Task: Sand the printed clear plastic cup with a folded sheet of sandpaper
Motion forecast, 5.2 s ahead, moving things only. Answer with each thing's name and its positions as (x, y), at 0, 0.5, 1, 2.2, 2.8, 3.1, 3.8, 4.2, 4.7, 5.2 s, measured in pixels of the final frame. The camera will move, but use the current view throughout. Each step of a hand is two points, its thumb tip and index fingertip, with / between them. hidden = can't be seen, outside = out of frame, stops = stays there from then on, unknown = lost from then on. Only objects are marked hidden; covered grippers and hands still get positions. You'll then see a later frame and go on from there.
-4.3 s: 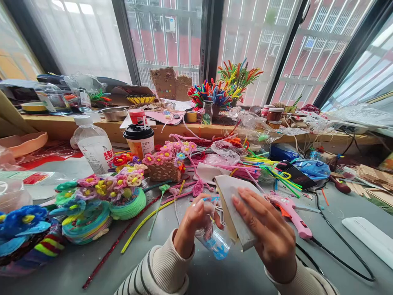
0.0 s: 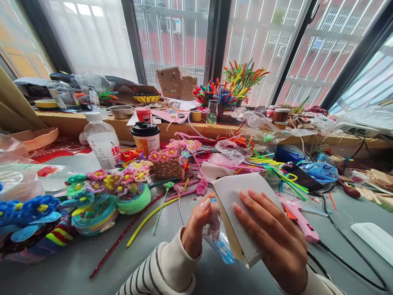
clear plastic cup with blue print: (220, 236) (217, 232) hidden (206, 186) (206, 188) (208, 187) (204, 191) (210, 184) (204, 180) (202, 185)
folded gray sandpaper sheet: (244, 215) (243, 217) (243, 210) (254, 196) (253, 199) (253, 201) (246, 198) (254, 196) (246, 203) (242, 212)
right hand: (258, 223)/(243, 204) (258, 226)/(242, 206) (260, 223)/(244, 201) (263, 212)/(255, 186) (261, 220)/(254, 189) (260, 217)/(251, 189) (252, 209)/(235, 187) (257, 194)/(243, 177) (259, 212)/(243, 191) (256, 221)/(239, 196)

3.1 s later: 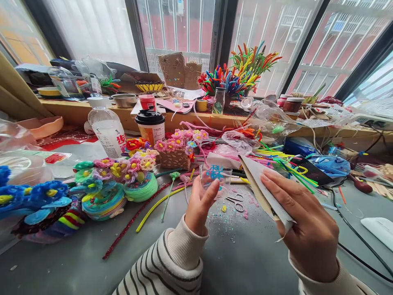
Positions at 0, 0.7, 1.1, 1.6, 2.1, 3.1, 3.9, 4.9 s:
clear plastic cup with blue print: (216, 177) (212, 181) (218, 174) (212, 170) (210, 175) (207, 176) stops
folded gray sandpaper sheet: (266, 192) (259, 188) (267, 187) (258, 194) (255, 202) (250, 211) (251, 210) (260, 202)
left hand: (219, 180)/(210, 173) (225, 184)/(214, 174) (231, 179)/(216, 168) (228, 178)/(209, 162) (226, 182)/(205, 163) (222, 185)/(198, 160) (221, 185)/(198, 161) (219, 182)/(197, 158)
right hand: (274, 208)/(265, 179) (264, 199)/(248, 177) (269, 185)/(256, 167) (272, 203)/(256, 181) (269, 212)/(251, 186) (271, 235)/(249, 196) (268, 229)/(248, 196) (277, 216)/(259, 189)

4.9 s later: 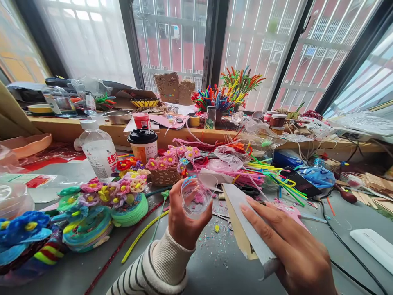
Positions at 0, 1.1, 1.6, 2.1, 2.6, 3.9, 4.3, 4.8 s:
clear plastic cup with blue print: (197, 197) (200, 200) (205, 208) (204, 212) (204, 212) (201, 203) stops
folded gray sandpaper sheet: (249, 226) (248, 229) (260, 228) (252, 228) (250, 225) (248, 233) (245, 235) (243, 235)
left hand: (211, 203)/(189, 180) (208, 202)/(192, 183) (205, 202)/(199, 188) (205, 206)/(197, 192) (214, 211)/(197, 189) (213, 209)/(194, 183) stops
right hand: (265, 241)/(246, 212) (263, 248)/(241, 217) (272, 243)/(254, 215) (267, 248)/(245, 223) (267, 251)/(243, 226) (259, 264)/(240, 222) (258, 271)/(239, 223) (259, 261)/(240, 223)

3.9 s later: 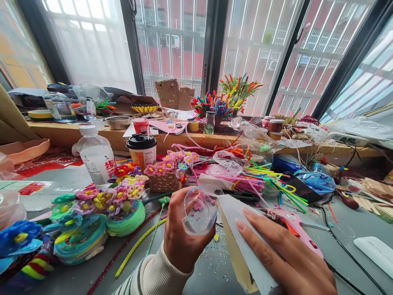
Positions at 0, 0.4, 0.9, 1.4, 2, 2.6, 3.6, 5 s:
folded gray sandpaper sheet: (249, 243) (245, 245) (243, 245) (247, 247) (246, 251) (254, 247) (252, 247) (250, 251)
right hand: (260, 277)/(241, 231) (260, 285)/(239, 232) (260, 273)/(240, 231) (262, 286)/(241, 236) (268, 277)/(243, 233) (273, 279)/(245, 233) (273, 272)/(248, 229) (276, 282)/(245, 235)

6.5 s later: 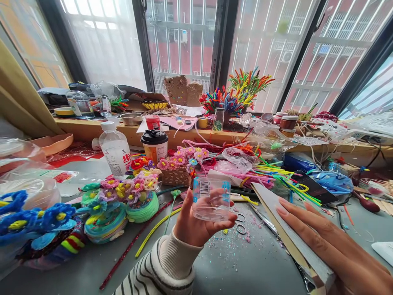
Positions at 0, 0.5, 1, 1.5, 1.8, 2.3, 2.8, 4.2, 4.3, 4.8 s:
clear plastic cup with blue print: (211, 199) (212, 191) (210, 192) (211, 192) (211, 191) (214, 193) (217, 198) (208, 201) (209, 202) (209, 206)
folded gray sandpaper sheet: (289, 232) (290, 233) (290, 236) (292, 237) (292, 239) (292, 236) (275, 208) (259, 227) (254, 226) (254, 229)
left hand: (190, 188)/(222, 192) (211, 192)/(212, 184) (212, 196)/(202, 178) (221, 205)/(200, 177) (220, 203)/(201, 179) (225, 209)/(203, 181) (213, 213)/(218, 189) (193, 183)/(217, 197) (196, 183)/(220, 198) (198, 185)/(218, 199)
right hand: (308, 248)/(285, 216) (296, 252)/(282, 217) (306, 254)/(283, 217) (307, 252)/(285, 217) (305, 250)/(283, 218) (304, 246)/(283, 217) (283, 214)/(270, 198) (271, 242)/(248, 226) (269, 241)/(247, 222) (273, 245)/(249, 225)

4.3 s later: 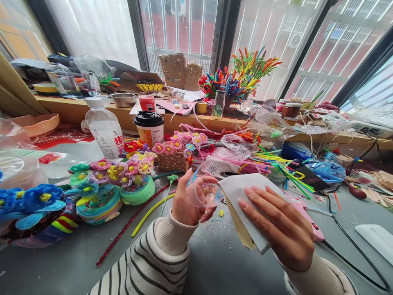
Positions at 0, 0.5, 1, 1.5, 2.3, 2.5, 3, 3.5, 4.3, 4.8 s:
clear plastic cup with blue print: (206, 186) (206, 190) (208, 190) (206, 191) (209, 191) (206, 190) (205, 192) (206, 189) (214, 182) (219, 184)
folded gray sandpaper sheet: (252, 209) (251, 212) (257, 217) (251, 216) (251, 212) (249, 223) (250, 217) (257, 211) (255, 201) (253, 195)
left hand: (193, 167)/(217, 182) (194, 169)/(215, 183) (194, 170)/(215, 185) (198, 172)/(218, 188) (200, 172)/(219, 189) (200, 172)/(218, 188) (198, 172)/(217, 188) (195, 169)/(215, 185) (208, 182)/(212, 167) (222, 200)/(219, 169)
right hand: (265, 223)/(245, 206) (269, 227)/(247, 208) (275, 227)/(252, 209) (267, 229)/(245, 211) (270, 232)/(247, 211) (267, 235)/(244, 214) (266, 234)/(242, 214) (275, 226)/(251, 205) unknown

